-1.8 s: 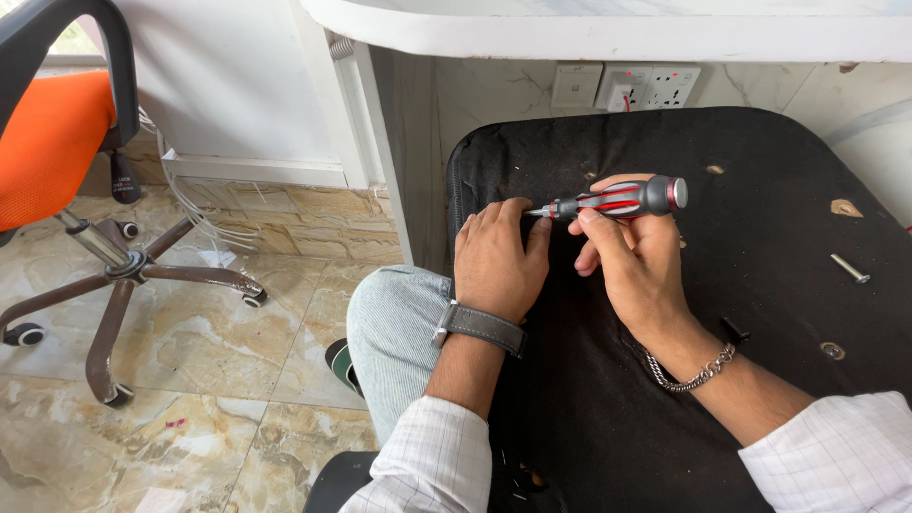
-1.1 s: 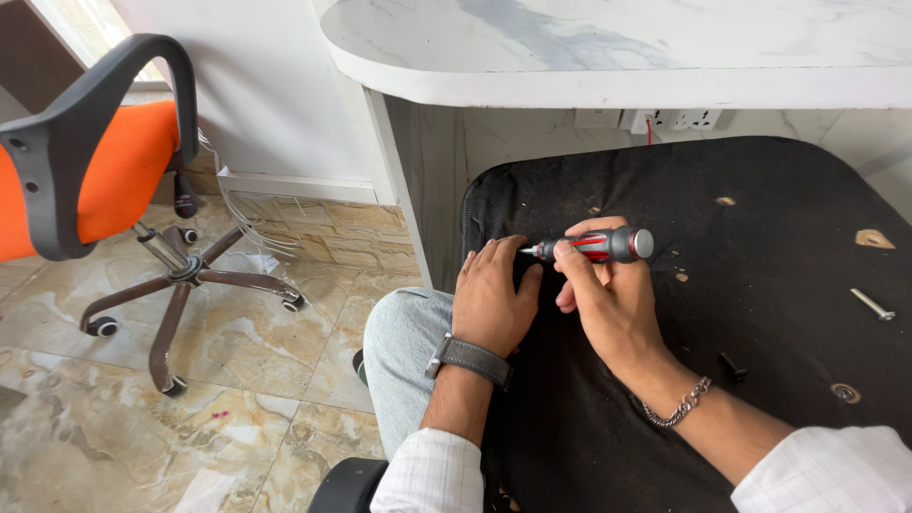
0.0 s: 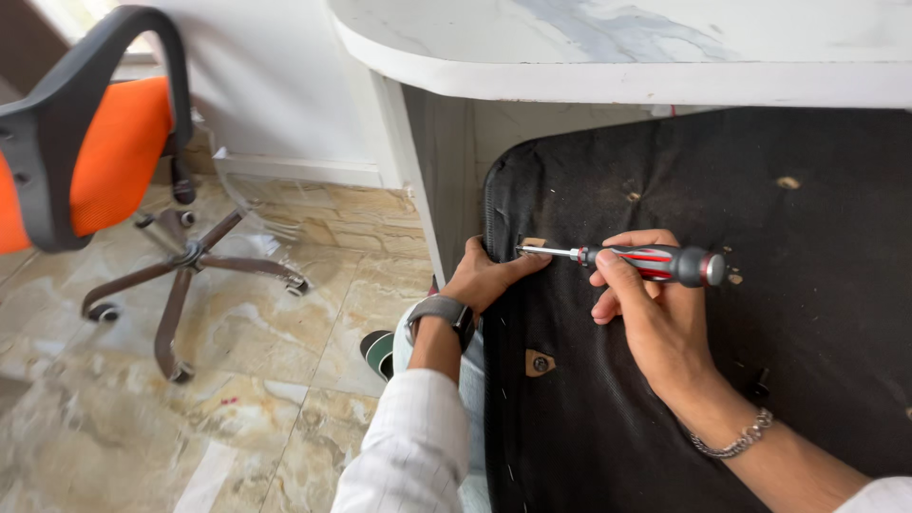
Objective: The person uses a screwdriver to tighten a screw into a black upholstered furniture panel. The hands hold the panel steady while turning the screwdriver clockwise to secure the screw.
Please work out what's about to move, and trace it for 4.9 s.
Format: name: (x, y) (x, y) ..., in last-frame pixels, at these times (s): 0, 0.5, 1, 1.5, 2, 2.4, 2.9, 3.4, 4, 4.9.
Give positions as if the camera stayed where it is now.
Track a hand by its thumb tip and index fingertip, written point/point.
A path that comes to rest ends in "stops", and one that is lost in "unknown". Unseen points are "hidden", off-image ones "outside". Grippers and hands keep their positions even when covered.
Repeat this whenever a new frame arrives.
red and grey screwdriver: (644, 262) (669, 248) (669, 248) (647, 187) (579, 121) (622, 136) (630, 133) (619, 139) (632, 143) (637, 137)
black upholstered seat panel: (712, 313) (692, 303) (685, 307) (679, 326) (683, 324) (713, 321) (715, 335) (711, 329) (712, 328) (702, 320)
small metal screw: (522, 249) (508, 241) (502, 243) (499, 240) hidden hidden hidden hidden hidden hidden
left hand: (546, 257)/(481, 247) (516, 242)/(455, 218) (496, 246)/(436, 236) (528, 241)/(514, 227) (518, 227)/(510, 224) (540, 209)/(538, 206) (546, 207)/(540, 202) (539, 208)/(537, 217) (554, 206)/(542, 219) (560, 198)/(546, 216)
right hand: (607, 254)/(603, 251) (631, 239)/(620, 238) (628, 240)/(619, 239) (599, 192)/(600, 195) (536, 167)/(550, 125) (570, 185)/(573, 152) (572, 174)/(581, 162) (562, 184)/(578, 164) (578, 185)/(581, 157) (581, 179)/(584, 150)

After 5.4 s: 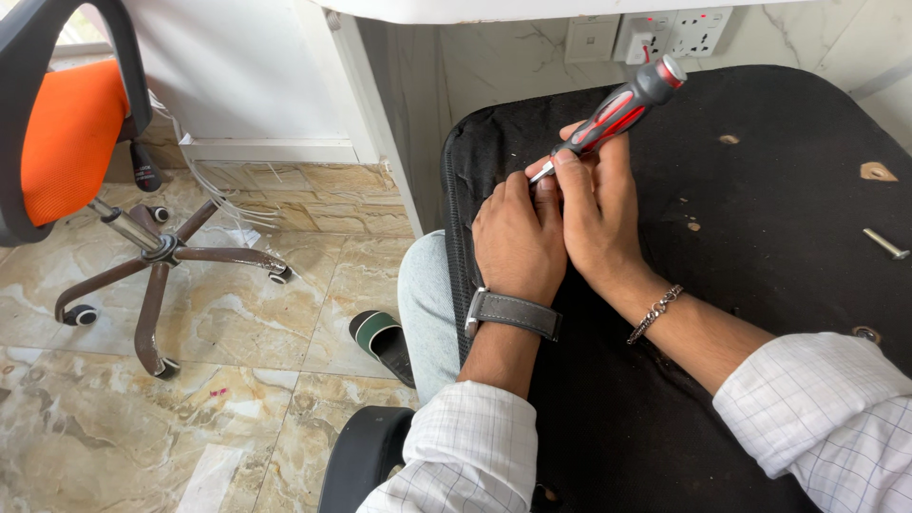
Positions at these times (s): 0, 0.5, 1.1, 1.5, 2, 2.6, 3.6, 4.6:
red and grey screwdriver: (616, 114) (617, 114) (617, 117) (609, 114) (596, 122) (593, 122) (592, 119) (592, 128)
left hand: (548, 177)/(536, 198) (550, 178)/(536, 198) (549, 179)/(536, 197) (548, 176)/(538, 177) (546, 182)/(535, 177) (538, 180)/(534, 195) stops
right hand: (564, 158)/(568, 131) (563, 157)/(567, 130) (565, 158)/(569, 133) (549, 158)/(568, 142) (548, 163)/(571, 144) (562, 169)/(578, 116) (544, 161)/(558, 142) (539, 172)/(559, 155)

